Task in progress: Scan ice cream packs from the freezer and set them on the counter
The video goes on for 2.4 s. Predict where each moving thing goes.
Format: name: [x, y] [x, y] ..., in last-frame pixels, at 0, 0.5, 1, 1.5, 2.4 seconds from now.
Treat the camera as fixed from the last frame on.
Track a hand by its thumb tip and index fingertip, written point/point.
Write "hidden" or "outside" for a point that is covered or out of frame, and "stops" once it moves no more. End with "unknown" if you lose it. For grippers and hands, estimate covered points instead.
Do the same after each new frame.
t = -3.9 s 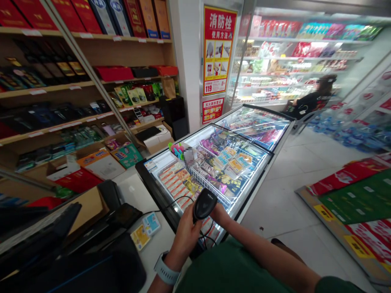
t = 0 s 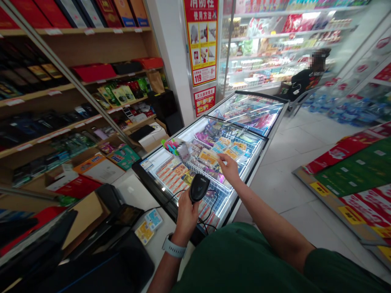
yellow ice cream pack: [208, 157] [211, 160] [223, 153] [223, 148] [222, 141]
right hand: [219, 159]/[217, 155] [220, 161]/[219, 157] [231, 155]/[231, 153] unknown

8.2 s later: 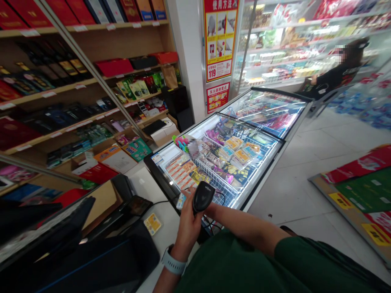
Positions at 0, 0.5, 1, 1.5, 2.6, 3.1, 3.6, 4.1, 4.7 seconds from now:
blue ice cream pack: hidden [217, 188] [219, 183] [221, 183] [222, 185] [226, 173] [224, 162] [222, 160] [221, 159]

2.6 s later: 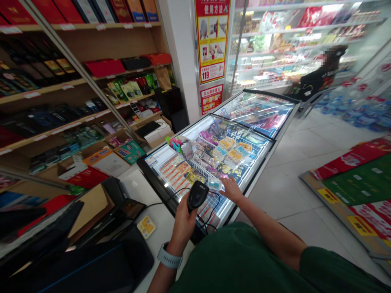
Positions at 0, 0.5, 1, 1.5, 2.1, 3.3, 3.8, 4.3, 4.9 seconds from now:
blue ice cream pack: [216, 184] [220, 172] [217, 162] [214, 159] [214, 158] [212, 158] [223, 156] [243, 149] [250, 146]
right hand: [221, 191]/[219, 180] [223, 179]/[225, 169] [222, 171]/[225, 161] [220, 168]/[222, 158] [220, 167]/[221, 156] [219, 167]/[221, 157] [226, 164]/[231, 155] [242, 154]/[250, 149] [250, 149]/[257, 145]

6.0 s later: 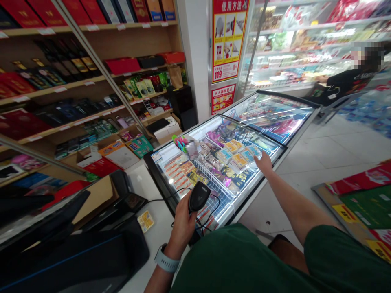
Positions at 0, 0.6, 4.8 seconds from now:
black handheld barcode scanner: [199, 197] [199, 199] [200, 205]
left hand: [195, 208]/[194, 192] [195, 210]/[193, 195] [197, 219]/[195, 202]
right hand: [255, 156]/[263, 151] [239, 163]/[241, 155] unknown

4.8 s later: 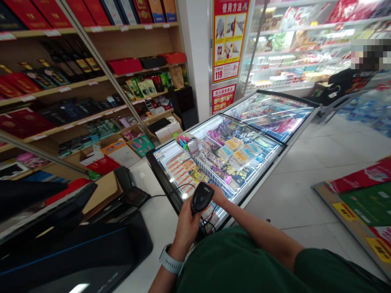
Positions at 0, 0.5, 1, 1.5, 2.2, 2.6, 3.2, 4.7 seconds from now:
black handheld barcode scanner: [202, 197] [203, 195] [202, 191] [202, 190] [203, 189] [203, 190] [203, 190] [209, 187]
yellow ice cream pack: hidden [215, 180] [220, 170] [221, 163] [221, 160] [221, 160] [220, 162] [246, 141]
left hand: [199, 209]/[197, 194] [200, 206]/[198, 192] [200, 200]/[198, 188] [200, 200]/[197, 188] [200, 199]/[199, 186] [201, 200]/[199, 186] [201, 200]/[198, 186] [206, 196]/[203, 184]

